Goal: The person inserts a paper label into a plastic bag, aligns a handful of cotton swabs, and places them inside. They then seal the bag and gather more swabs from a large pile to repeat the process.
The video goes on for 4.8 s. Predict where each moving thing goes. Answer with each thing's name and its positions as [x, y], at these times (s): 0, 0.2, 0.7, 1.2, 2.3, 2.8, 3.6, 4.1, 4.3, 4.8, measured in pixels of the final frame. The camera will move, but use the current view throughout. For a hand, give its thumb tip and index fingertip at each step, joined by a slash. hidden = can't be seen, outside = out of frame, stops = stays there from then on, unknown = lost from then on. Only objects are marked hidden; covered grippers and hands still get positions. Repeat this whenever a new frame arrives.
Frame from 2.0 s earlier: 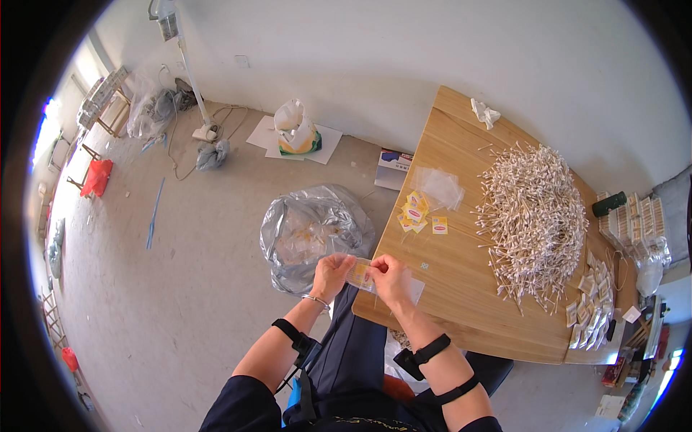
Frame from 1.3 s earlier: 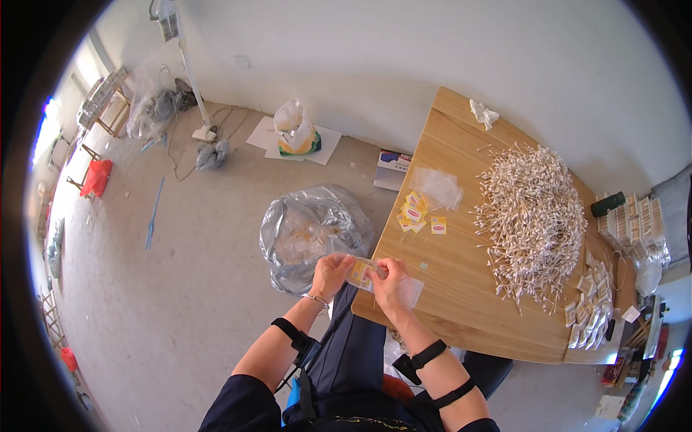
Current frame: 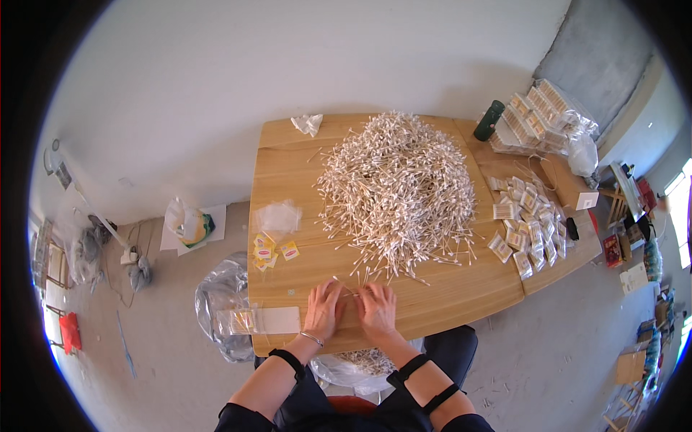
handful of cotton swabs: [351, 292] [366, 286] [363, 283] [342, 294] [352, 300] [349, 297] [350, 299] [343, 314] [341, 315] [344, 305]
left hand: [341, 304]/[341, 285] [350, 296]/[344, 276] [355, 266]/[352, 262] [327, 303]/[326, 290] [360, 322]/[347, 290] [352, 318]/[346, 291] [343, 305]/[344, 296] [335, 319]/[337, 310] [333, 320]/[335, 310] [336, 311]/[337, 302]
right hand: [360, 299]/[360, 289] [387, 286]/[389, 278] [384, 286]/[391, 277] [386, 289]/[385, 280] [375, 286]/[376, 279] [376, 284]/[376, 277] [352, 387]/[351, 387] [353, 353]/[348, 345] stops

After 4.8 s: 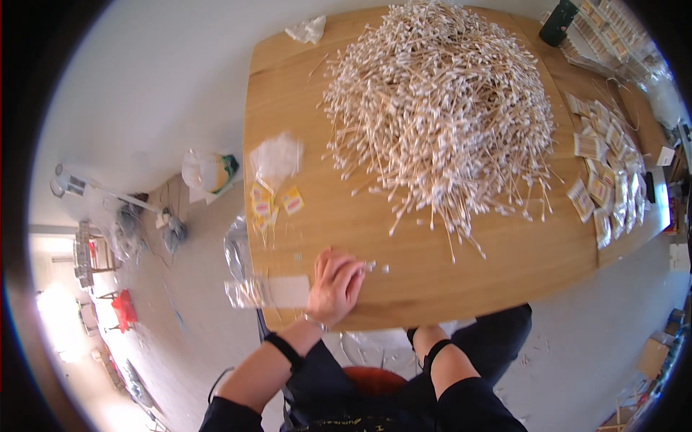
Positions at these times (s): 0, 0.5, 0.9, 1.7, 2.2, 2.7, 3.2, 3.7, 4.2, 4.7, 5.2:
left hand: [360, 274]/[361, 265] [363, 276]/[361, 262] [383, 333]/[383, 328] [366, 275]/[368, 266] [367, 278]/[370, 271] [356, 266]/[344, 241] [341, 262]/[333, 240] [343, 247]/[344, 238] [364, 283]/[350, 253] [370, 289]/[358, 258] [388, 292]/[362, 249]
right hand: [393, 304]/[387, 296] [414, 336]/[408, 332] [408, 341]/[401, 336] [454, 243]/[463, 235] [396, 241]/[391, 234] [379, 230]/[371, 224] [376, 249]/[379, 238] [401, 230]/[402, 228] [381, 253]/[375, 243] [397, 260]/[409, 229] [391, 265]/[402, 232]

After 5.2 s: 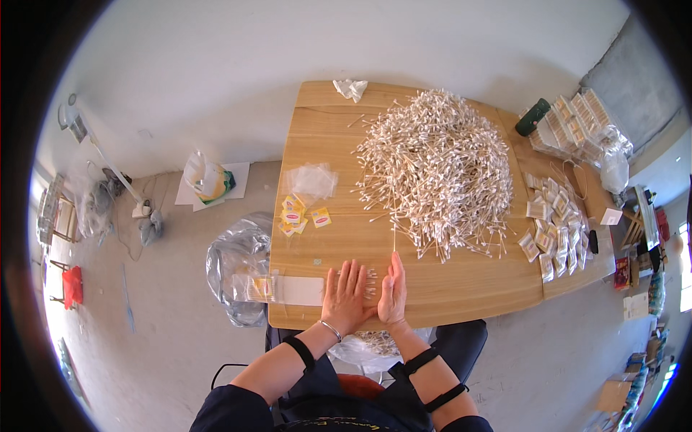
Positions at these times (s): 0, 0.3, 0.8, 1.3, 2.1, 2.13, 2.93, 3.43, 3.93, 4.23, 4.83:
handful of cotton swabs: [365, 285] [351, 283] [345, 277] [354, 276] [350, 278] [350, 278] [349, 281] stops
left hand: [377, 304]/[361, 267] [342, 282]/[332, 258] [328, 275]/[325, 259] [313, 260]/[316, 244] [320, 265]/[327, 249] [321, 265]/[327, 249] [322, 272]/[327, 253] [320, 270]/[327, 252] [321, 271]/[328, 252] [320, 273]/[327, 254] [326, 273]/[324, 254]
right hand: [389, 277]/[396, 256] [356, 299]/[369, 271] [343, 302]/[349, 266] [379, 272]/[394, 250] [376, 265]/[377, 248] [374, 264]/[374, 248] [373, 269]/[371, 252] [355, 272]/[353, 256] [357, 270]/[353, 259] [366, 280]/[376, 255] [336, 309]/[357, 265]

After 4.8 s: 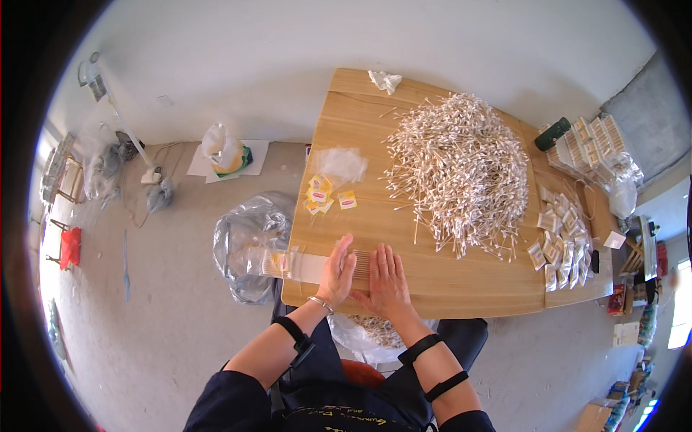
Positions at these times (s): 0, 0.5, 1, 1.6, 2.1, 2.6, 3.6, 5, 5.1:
handful of cotton swabs: [363, 270] [364, 268] [364, 266] [364, 264] [365, 265] [365, 265] [365, 265] [347, 276] [335, 273]
left hand: [348, 256]/[346, 237] [366, 307]/[362, 275] [369, 305]/[362, 272] [371, 300]/[361, 266] [375, 295]/[361, 262] [377, 291]/[360, 258] [377, 285]/[359, 252] [330, 255]/[335, 240] [319, 253]/[324, 239]
right hand: [351, 293]/[378, 252] [353, 292]/[378, 249] [357, 287]/[378, 249] [361, 283]/[377, 249] [363, 287]/[377, 250] [363, 288]/[377, 250] [360, 288]/[377, 250] [339, 292]/[359, 264] [329, 290]/[348, 262]

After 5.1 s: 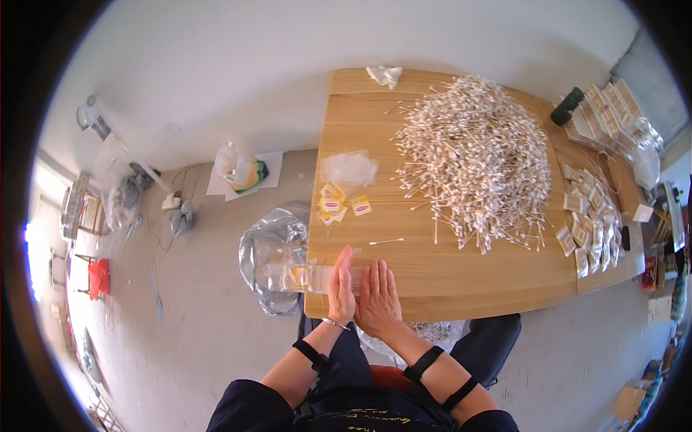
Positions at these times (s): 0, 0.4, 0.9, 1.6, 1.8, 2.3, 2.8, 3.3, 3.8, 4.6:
small clear plastic bag: [290, 278] [290, 278] [290, 278] [317, 279] [314, 279] [303, 277] [303, 278] [297, 274] stops
yellow paper label: [298, 276] [298, 276] [298, 276] [318, 278] [316, 278] [307, 276] [308, 278] [302, 277] [296, 276] [296, 276]
handful of cotton swabs: [357, 281] [331, 280] [329, 279] [323, 279] [322, 279] [315, 278] [303, 278] [299, 278] stops
single cotton swab: [386, 241] [386, 241] [386, 241] [386, 241] [386, 241] [386, 241] [386, 241] [402, 255] [417, 268] hidden
handful of cotton swabs: hidden hidden hidden hidden hidden hidden hidden hidden [409, 179] [407, 235]
left hand: [337, 264]/[343, 247] [313, 264]/[321, 247] [314, 270]/[321, 251] [302, 270]/[301, 255] [299, 268]/[305, 255] [277, 265]/[298, 249] [280, 270]/[300, 250] [302, 255]/[296, 242] [411, 195]/[410, 179] [395, 252]/[395, 246]
right hand: [353, 299]/[369, 269] [329, 298]/[344, 267] [330, 300]/[344, 267] [324, 305]/[339, 268] unknown

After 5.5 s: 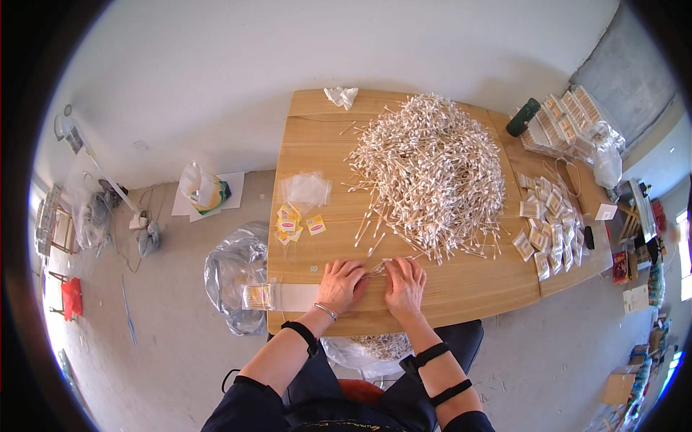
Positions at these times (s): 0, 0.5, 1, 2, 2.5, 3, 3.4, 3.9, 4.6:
handful of cotton swabs: [375, 271] [368, 269] [375, 272] [370, 270] [353, 271] [351, 279] [353, 278] [348, 283] [346, 282]
left hand: [361, 278]/[362, 270] [360, 284]/[365, 278] [361, 281]/[364, 263] [358, 273]/[358, 261] [346, 276]/[349, 263] [347, 281]/[342, 269] [349, 279]/[345, 268] [345, 282]/[340, 269] [343, 283]/[336, 269]
right hand: [392, 279]/[390, 264] [376, 264]/[375, 247] [416, 223]/[442, 203] [397, 320]/[394, 315] unknown

